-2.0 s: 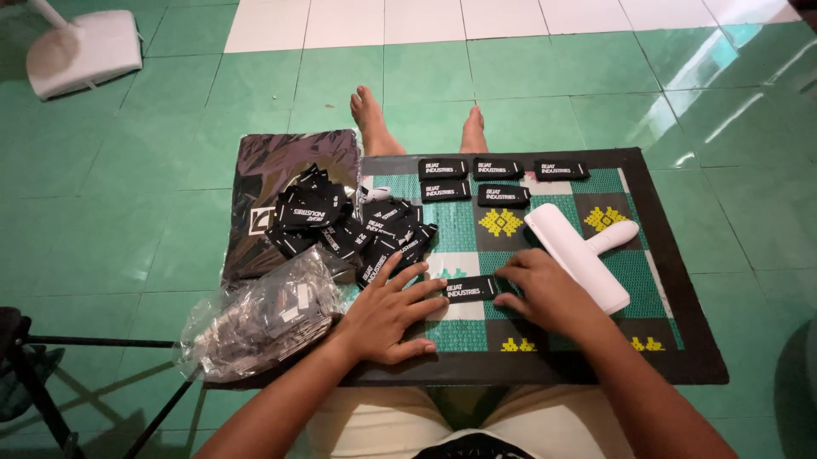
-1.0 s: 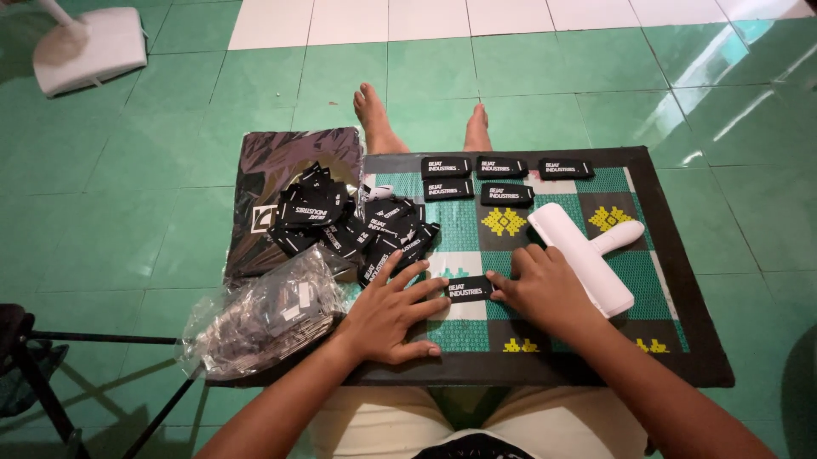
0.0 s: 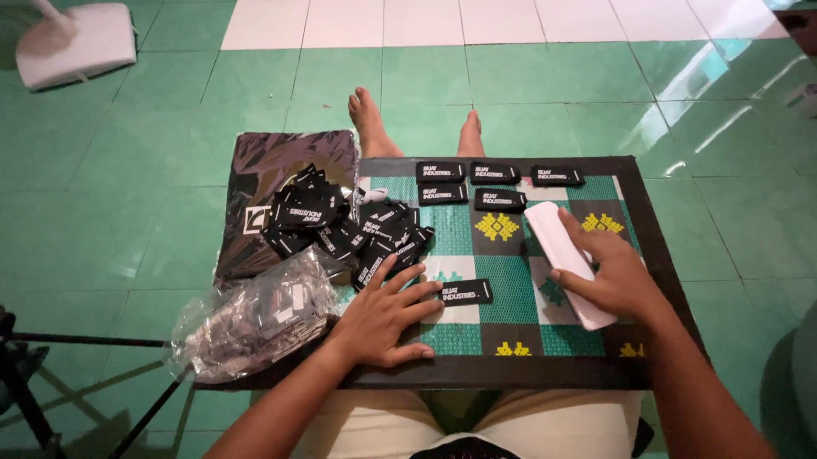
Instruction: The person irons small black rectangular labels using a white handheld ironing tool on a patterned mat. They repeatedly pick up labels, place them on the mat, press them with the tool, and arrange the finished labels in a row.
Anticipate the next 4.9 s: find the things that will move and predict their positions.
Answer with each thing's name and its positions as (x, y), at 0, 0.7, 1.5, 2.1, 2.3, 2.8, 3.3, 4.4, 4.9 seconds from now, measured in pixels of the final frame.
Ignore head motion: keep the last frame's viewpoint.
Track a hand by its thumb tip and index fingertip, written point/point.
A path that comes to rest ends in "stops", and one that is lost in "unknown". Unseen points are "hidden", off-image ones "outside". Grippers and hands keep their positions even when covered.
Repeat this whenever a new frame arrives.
white T-shaped handheld ironing tool: (577, 263) (504, 310) (486, 314) (509, 313) (515, 312) (530, 307) (492, 312) (503, 312) (549, 308)
right hand: (556, 276)/(561, 211) (479, 314)/(484, 256) (457, 321)/(452, 268) (477, 316)/(476, 267) (485, 313)/(484, 264) (500, 304)/(504, 255) (462, 319)/(460, 266) (470, 314)/(467, 265) (516, 303)/(520, 254)

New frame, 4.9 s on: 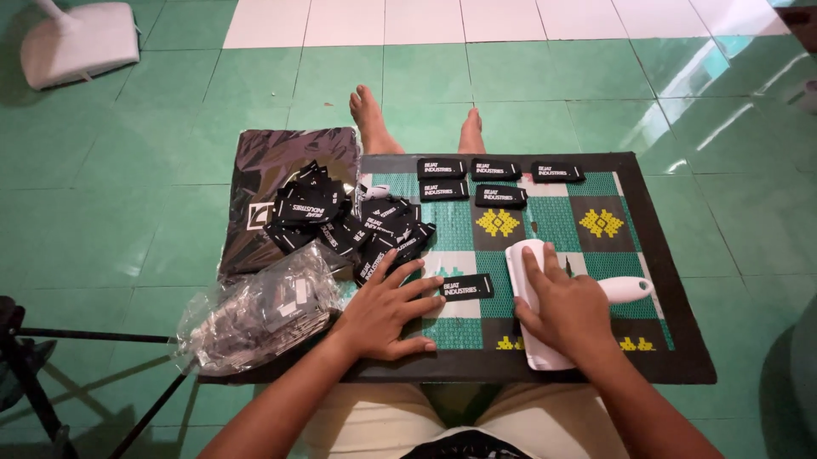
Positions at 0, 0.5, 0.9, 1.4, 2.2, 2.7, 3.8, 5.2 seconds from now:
white T-shaped handheld ironing tool: (551, 302) (494, 311) (490, 309) (501, 309) (518, 305) (495, 307) (539, 304) (495, 307)
right hand: (519, 298)/(522, 249) (462, 311)/(457, 263) (452, 313)/(449, 266) (463, 310)/(464, 261) (484, 299)/(485, 251) (459, 304)/(452, 265) (505, 296)/(501, 256) (463, 300)/(455, 266)

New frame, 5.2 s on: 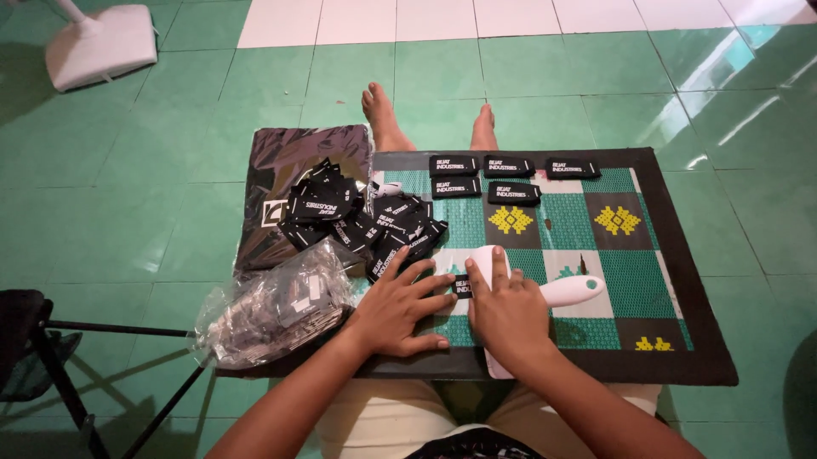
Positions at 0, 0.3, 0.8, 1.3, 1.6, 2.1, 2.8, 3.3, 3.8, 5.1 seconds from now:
white T-shaped handheld ironing tool: (508, 306) (523, 307) (558, 300) (508, 308) (514, 308) (520, 307) (599, 274) (594, 257) stops
left hand: (452, 349)/(456, 299) (452, 350)/(456, 300) (451, 352)/(457, 301) (452, 350)/(456, 300) (452, 350)/(455, 300) (452, 349)/(456, 300) (452, 351)/(454, 302) (453, 350)/(456, 301) (454, 350)/(456, 299) (471, 305)/(463, 289)
right hand: (476, 298)/(468, 264) (491, 298)/(482, 264) (524, 287)/(516, 252) (475, 299)/(464, 264) (482, 297)/(474, 263) (490, 297)/(480, 265) (566, 262)/(561, 222) (572, 248)/(559, 216) (494, 290)/(493, 285) (495, 289)/(494, 283)

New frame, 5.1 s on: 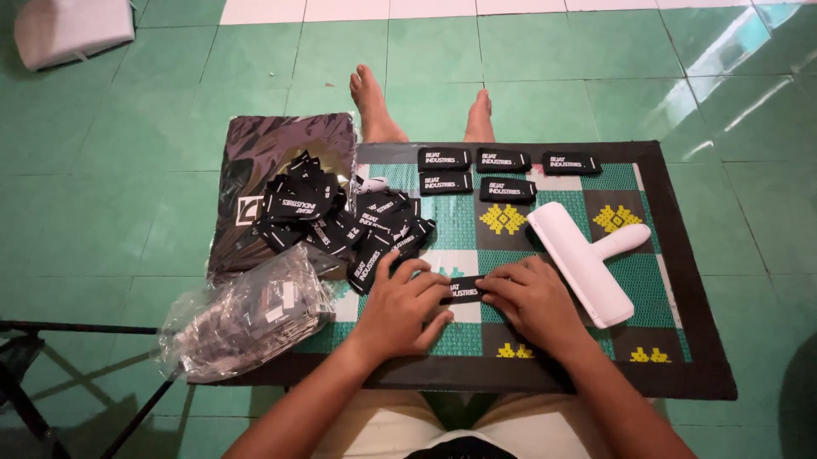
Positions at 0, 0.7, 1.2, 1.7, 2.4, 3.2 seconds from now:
black label with white lettering: (470, 289) (467, 289) (465, 289) (467, 289) (468, 289) (492, 293)
left hand: (455, 314)/(447, 295) (457, 306)/(444, 294) (449, 300)/(447, 284) (451, 292)/(446, 280) (455, 295)/(457, 281) (476, 286)/(477, 283)
right hand: (481, 294)/(481, 287) (484, 294)/(483, 286) (483, 293)/(480, 283) (483, 295)/(480, 285) (487, 296)/(483, 268) (527, 299)/(521, 296)

